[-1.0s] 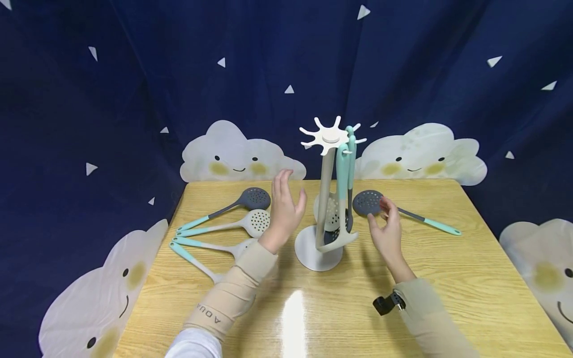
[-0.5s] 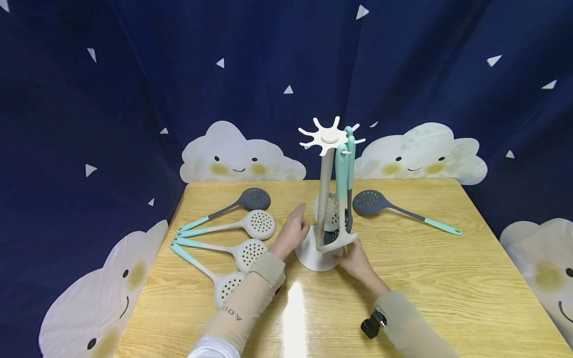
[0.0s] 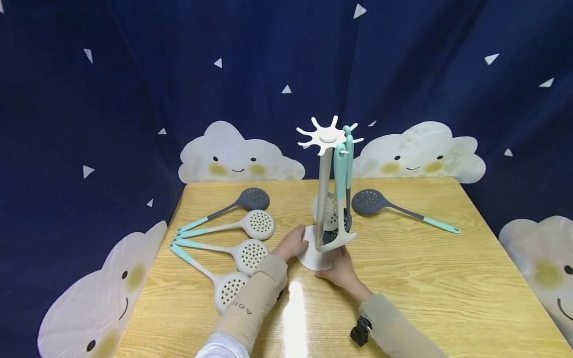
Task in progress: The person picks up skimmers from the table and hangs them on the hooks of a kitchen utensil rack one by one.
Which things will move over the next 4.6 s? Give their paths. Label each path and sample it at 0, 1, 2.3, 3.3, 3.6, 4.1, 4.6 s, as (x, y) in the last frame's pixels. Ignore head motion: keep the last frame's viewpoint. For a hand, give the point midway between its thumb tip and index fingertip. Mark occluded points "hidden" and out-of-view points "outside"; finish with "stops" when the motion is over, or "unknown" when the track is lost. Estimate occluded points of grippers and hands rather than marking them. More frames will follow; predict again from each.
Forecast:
left hand: (308, 232) (305, 239) (304, 243) (306, 233) (306, 234) (306, 237) (305, 240)
right hand: (328, 255) (330, 251) (337, 248) (325, 251) (325, 250) (327, 248) (329, 246)

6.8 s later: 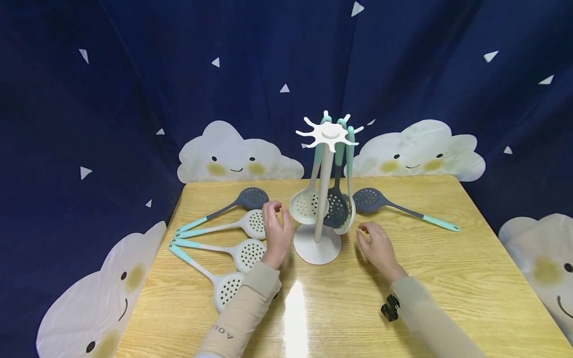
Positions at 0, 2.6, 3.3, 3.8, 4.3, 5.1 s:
dark gray skimmer with teal handle: (400, 208) (400, 208) (406, 200) (410, 194) (407, 184) (396, 180)
left hand: (286, 206) (314, 147) stops

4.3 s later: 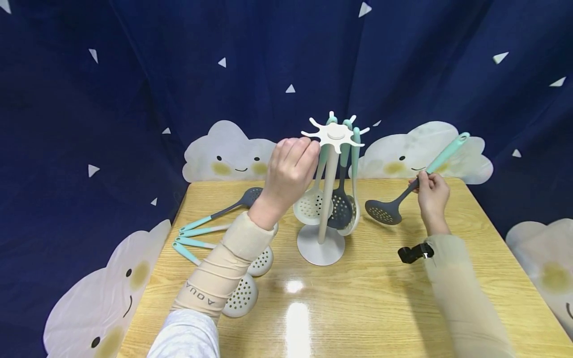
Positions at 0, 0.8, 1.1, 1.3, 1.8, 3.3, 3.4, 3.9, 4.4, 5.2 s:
dark gray skimmer with teal handle: (413, 186) (402, 181) (396, 184) (391, 187) (379, 199) (359, 202) (357, 201) (351, 199) stops
right hand: (422, 175) (402, 172) (395, 177) (389, 183) (377, 196) (356, 198) (354, 198) (348, 197) (348, 195) (376, 136)

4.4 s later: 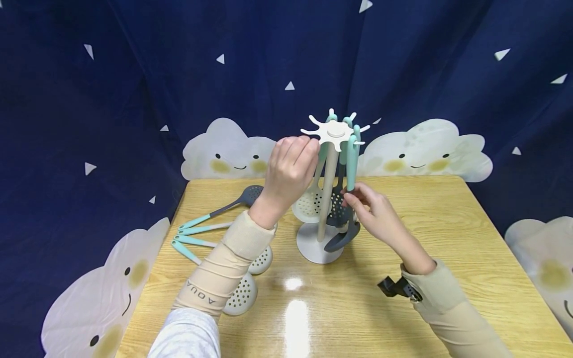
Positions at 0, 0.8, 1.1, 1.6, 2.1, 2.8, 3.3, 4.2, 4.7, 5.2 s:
white skimmer with teal handle: (199, 263) (199, 263) (199, 263) (199, 263) (199, 263) (199, 263) (199, 263) (199, 263) (210, 271) (210, 271)
left hand: (318, 146) (318, 146) (318, 145) (319, 146) (305, 160) (205, 207) (184, 244) (190, 260) (195, 261) (199, 261)
right hand: (348, 194) (377, 134) (372, 127) stops

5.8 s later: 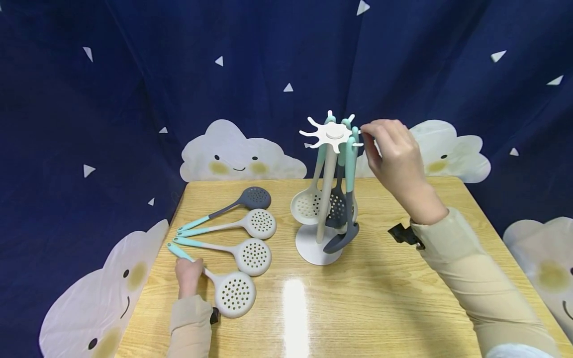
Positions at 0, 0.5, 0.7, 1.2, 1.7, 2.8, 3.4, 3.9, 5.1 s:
white skimmer with teal handle: (209, 273) (215, 264) (223, 257) (244, 244) (262, 233) (303, 223) (320, 219) (325, 215) (328, 212)
left hand: (194, 260) (202, 244) (212, 235) (239, 222) (263, 216) (308, 208) (326, 206) (330, 204) (333, 201)

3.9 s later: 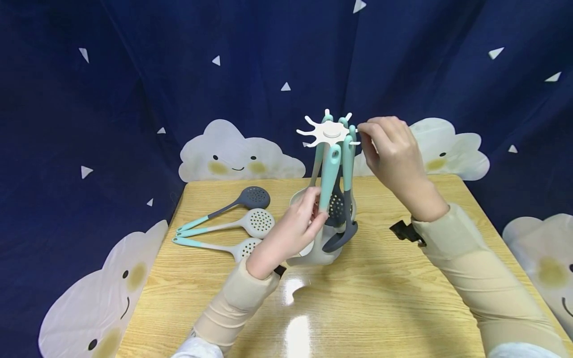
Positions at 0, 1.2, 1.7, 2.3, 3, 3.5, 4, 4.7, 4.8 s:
left hand: (328, 203) (331, 200) (331, 200) (330, 200) (274, 184) (235, 201) (207, 225) (196, 241) (195, 241)

